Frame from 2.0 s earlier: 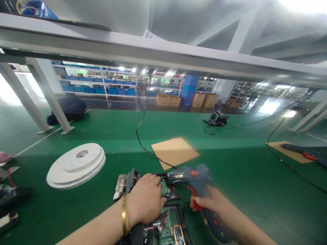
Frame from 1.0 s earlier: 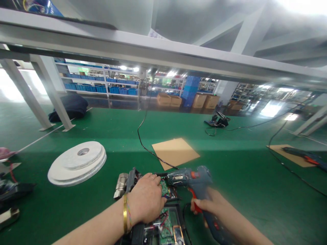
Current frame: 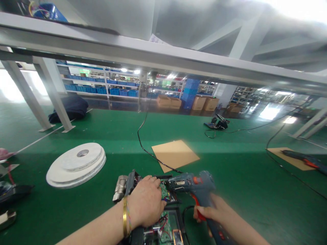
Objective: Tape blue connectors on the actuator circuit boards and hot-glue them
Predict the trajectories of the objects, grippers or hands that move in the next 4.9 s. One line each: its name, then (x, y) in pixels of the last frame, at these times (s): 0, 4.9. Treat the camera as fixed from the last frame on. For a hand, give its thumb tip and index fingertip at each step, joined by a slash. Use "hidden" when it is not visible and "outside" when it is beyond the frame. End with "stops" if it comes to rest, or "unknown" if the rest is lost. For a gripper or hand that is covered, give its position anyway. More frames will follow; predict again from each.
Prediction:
left hand: (168, 203)/(161, 194) outside/(172, 234)

